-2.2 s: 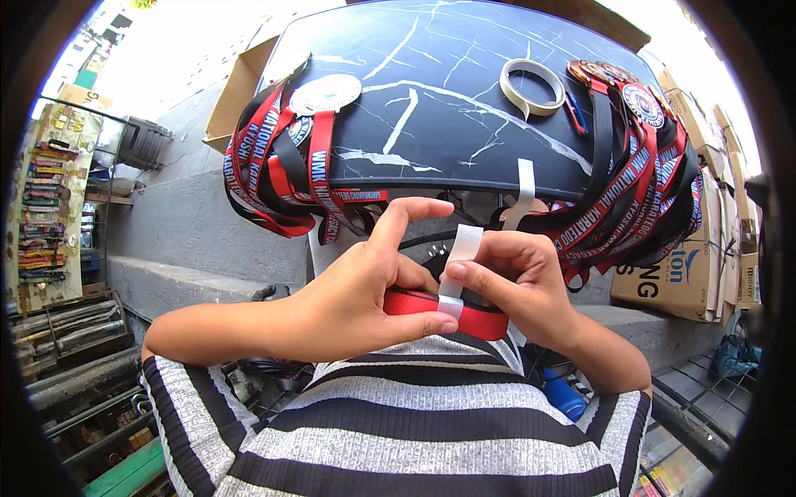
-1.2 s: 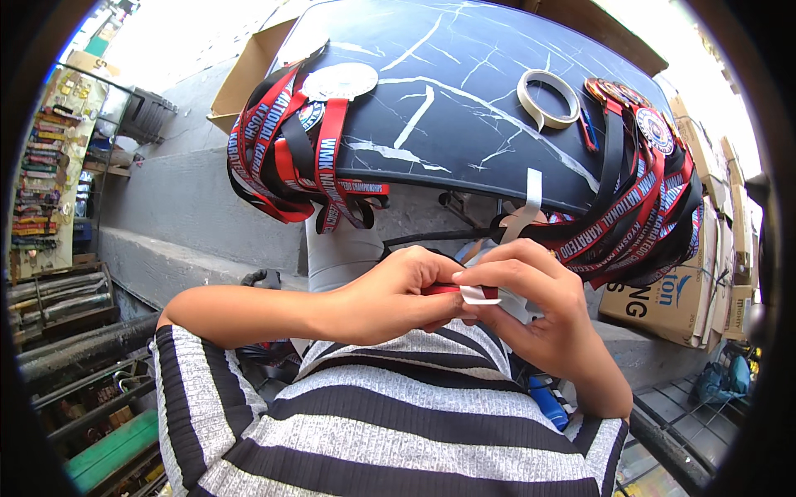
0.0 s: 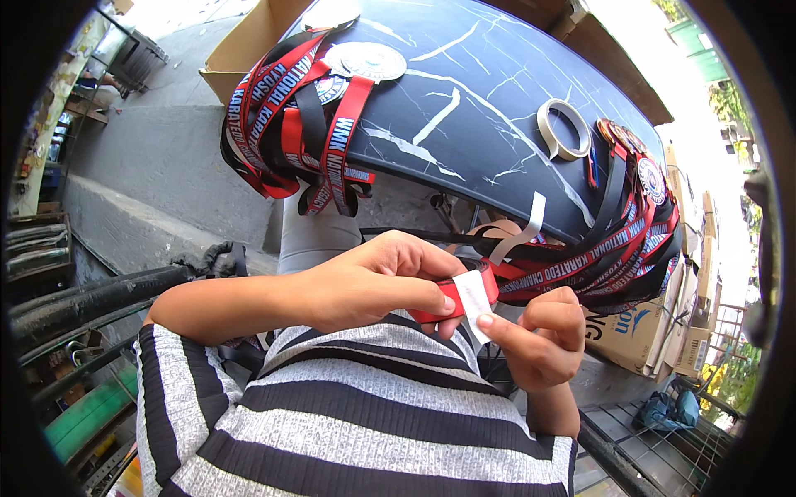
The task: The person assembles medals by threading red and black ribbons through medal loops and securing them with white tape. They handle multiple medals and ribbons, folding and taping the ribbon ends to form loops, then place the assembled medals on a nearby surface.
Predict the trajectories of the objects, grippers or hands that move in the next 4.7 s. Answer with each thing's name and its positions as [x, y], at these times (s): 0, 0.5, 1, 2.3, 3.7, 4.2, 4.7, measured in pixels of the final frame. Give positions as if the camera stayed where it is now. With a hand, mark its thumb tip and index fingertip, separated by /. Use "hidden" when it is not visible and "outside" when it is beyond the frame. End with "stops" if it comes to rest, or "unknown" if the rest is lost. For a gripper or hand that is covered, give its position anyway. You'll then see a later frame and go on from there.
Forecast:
bundle of medals with red and black ribbons: [453, 298] [443, 294] [427, 283] [415, 318] [580, 241] [608, 221] [605, 181]
strip of white tape: [475, 304] [454, 299] [442, 273] hidden hidden hidden hidden
left hand: [451, 305]/[477, 310] [469, 286]/[467, 306] [463, 315]/[453, 302] [427, 355]/[400, 350] [405, 306]/[448, 208] [436, 340]/[492, 237] [451, 346]/[499, 290]
right hand: [482, 342]/[478, 320] [459, 323]/[453, 316] [439, 316]/[456, 248] [433, 346]/[427, 312] unknown

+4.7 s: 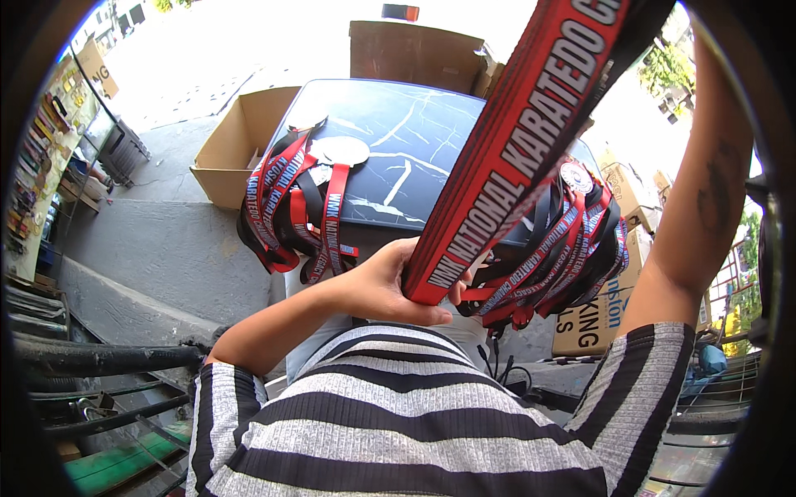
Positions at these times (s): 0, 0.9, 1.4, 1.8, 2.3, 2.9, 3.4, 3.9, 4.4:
bundle of medals with red and black ribbons: [491, 174] [409, 233] [414, 244] [413, 239] [411, 247] [399, 243] [399, 247] [401, 251] [408, 245]
strip of white tape: [482, 246] [482, 246] [482, 246] [482, 246] [482, 246] [482, 246] [482, 246] [483, 249] [405, 273]
left hand: [443, 327]/[465, 280] [435, 321]/[431, 287] [394, 233]/[429, 266] [397, 238]/[423, 270] [387, 247]/[416, 272] [405, 284]/[417, 288] [402, 284]/[411, 290] [405, 287]/[416, 292] [418, 297]/[421, 287]
right hand: outside [469, 261]/[445, 255] [443, 241]/[409, 278] [414, 247]/[400, 279] [408, 320]/[405, 288] [427, 309]/[417, 294] [414, 333]/[402, 316] [489, 263]/[483, 259] [432, 282]/[436, 289]

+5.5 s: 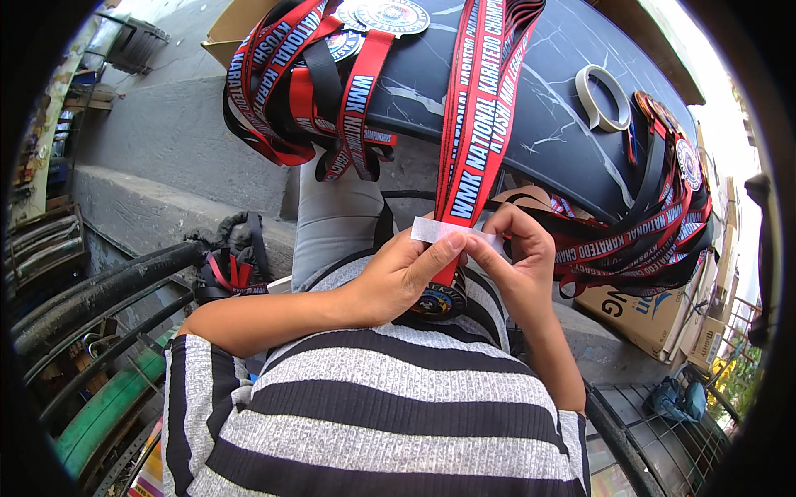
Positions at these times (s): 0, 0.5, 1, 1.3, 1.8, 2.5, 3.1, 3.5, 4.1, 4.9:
bundle of medals with red and black ribbons: [470, 174] [472, 173] [472, 175] [472, 175] [469, 176] [479, 173] [482, 180] stops
strip of white tape: [453, 235] [455, 242] [448, 237] [450, 233] [447, 230] [458, 234] [462, 242] [460, 250] [459, 250] [466, 232]
left hand: [460, 241]/[478, 243] [461, 258]/[468, 249] [456, 245]/[478, 242] [453, 240]/[472, 243] [447, 224]/[475, 245] [442, 224]/[463, 243] [442, 237]/[442, 240] [433, 236]/[441, 237] [441, 233]/[448, 227] [458, 249]/[446, 232]
right hand: [463, 243]/[484, 244] [464, 259]/[483, 255] [461, 239]/[475, 246] [464, 235]/[476, 244] [460, 230]/[473, 239] [462, 239]/[462, 238] [469, 248]/[471, 247] [469, 255]/[472, 249] [470, 255]/[471, 248] [469, 236]/[468, 238]

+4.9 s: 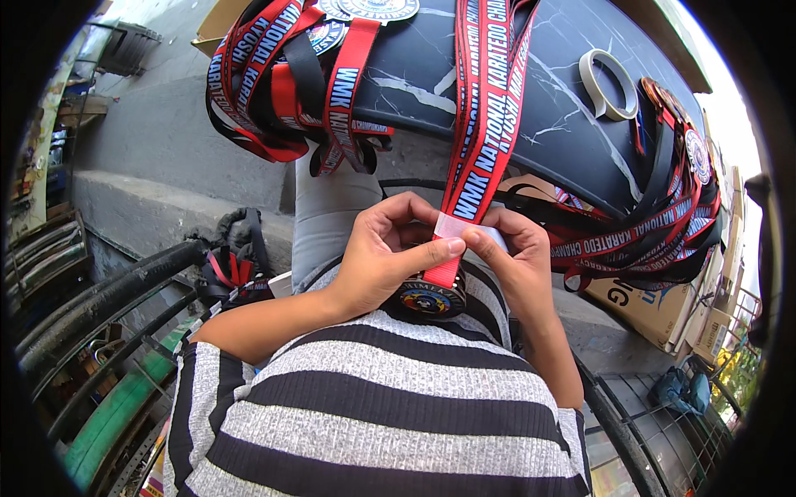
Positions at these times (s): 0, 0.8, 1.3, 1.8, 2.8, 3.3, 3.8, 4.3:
bundle of medals with red and black ribbons: [478, 174] [467, 181] [478, 183] [478, 179] [502, 171] [507, 169] [509, 108] [513, 104]
strip of white tape: [463, 232] [483, 239] [462, 238] [459, 242] [474, 235] [469, 224] [470, 236] [471, 250]
left hand: [455, 249]/[443, 229] [444, 231]/[455, 220] [447, 233]/[459, 216] [436, 237]/[451, 218] [445, 224]/[467, 242] [452, 223]/[465, 227] [454, 240]/[464, 232] [454, 243]/[466, 230]
right hand: [467, 233]/[467, 234] [501, 248]/[505, 247] [468, 228]/[471, 226] [459, 225]/[456, 212] [457, 221]/[448, 210] [512, 222]/[514, 213] [438, 215]/[428, 180] [422, 221]/[396, 203]

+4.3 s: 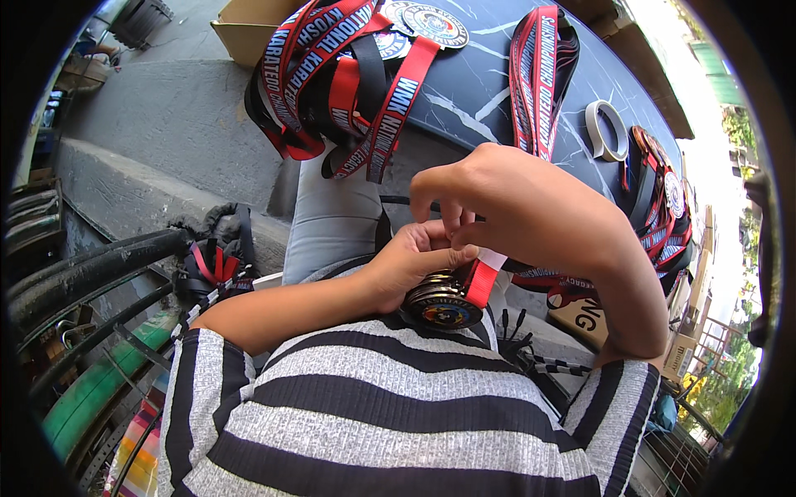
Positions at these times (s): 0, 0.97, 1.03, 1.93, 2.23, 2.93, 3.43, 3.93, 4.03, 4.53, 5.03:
bundle of medals with red and black ribbons: [535, 139] [516, 166] [515, 166] [507, 192] [504, 194] [488, 182] [489, 174] [491, 156] [498, 154] [611, 148] [669, 397]
strip of white tape: [490, 258] hidden hidden [481, 247] [473, 250] [459, 239] [459, 234] [458, 229] [461, 230] [481, 247] hidden
left hand: [472, 252]/[478, 243] [474, 271]/[488, 214] [474, 270]/[490, 214] [471, 270]/[487, 212] [465, 271]/[480, 207] [456, 265]/[469, 195] [454, 259]/[466, 187] [452, 258]/[474, 227] [451, 257]/[477, 241] [498, 277]/[495, 266] [568, 368]/[581, 346]
right hand: [455, 227]/[435, 209] [484, 274]/[480, 254] [488, 275]/[486, 256] [485, 272]/[533, 273] [488, 265]/[527, 275] [471, 243]/[452, 235] [472, 237]/[453, 229] [580, 155]/[578, 137] [587, 66]/[593, 41] unknown

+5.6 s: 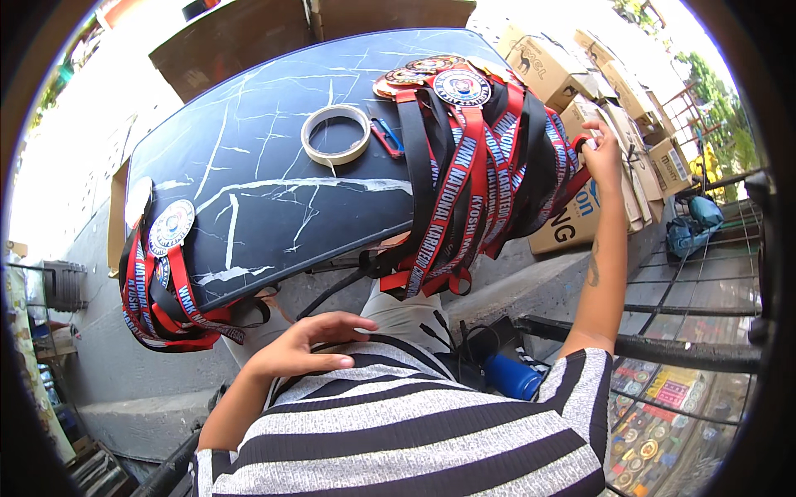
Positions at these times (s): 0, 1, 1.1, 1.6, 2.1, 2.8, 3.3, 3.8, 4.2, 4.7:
small bunch of silver medals with ribbons: [172, 227] [172, 227] [172, 227] [195, 237] [219, 230] [236, 313] [252, 291] [252, 192] [240, 220] [253, 223]
pile of silver medals with red and black ribbons: [152, 293] [163, 295] [165, 293] [162, 301] [156, 306] [150, 314] stops
left hand: [355, 366]/[371, 326] [166, 264]/[124, 257] [168, 269]/[134, 262] [177, 274]/[154, 246] [190, 276]/[151, 247] [253, 355]/[225, 311] [288, 340]/[293, 314] [208, 399]/[190, 389] [188, 389]/[173, 390] [180, 369]/[162, 378]
right hand: [587, 147]/[588, 127] [583, 194]/[589, 193] [607, 182]/[619, 182] [209, 272]/[189, 213] [209, 262]/[200, 200] [239, 332]/[200, 293] [239, 299]/[233, 251] [279, 156]/[288, 127] [260, 200]/[267, 170] [257, 283]/[239, 262]

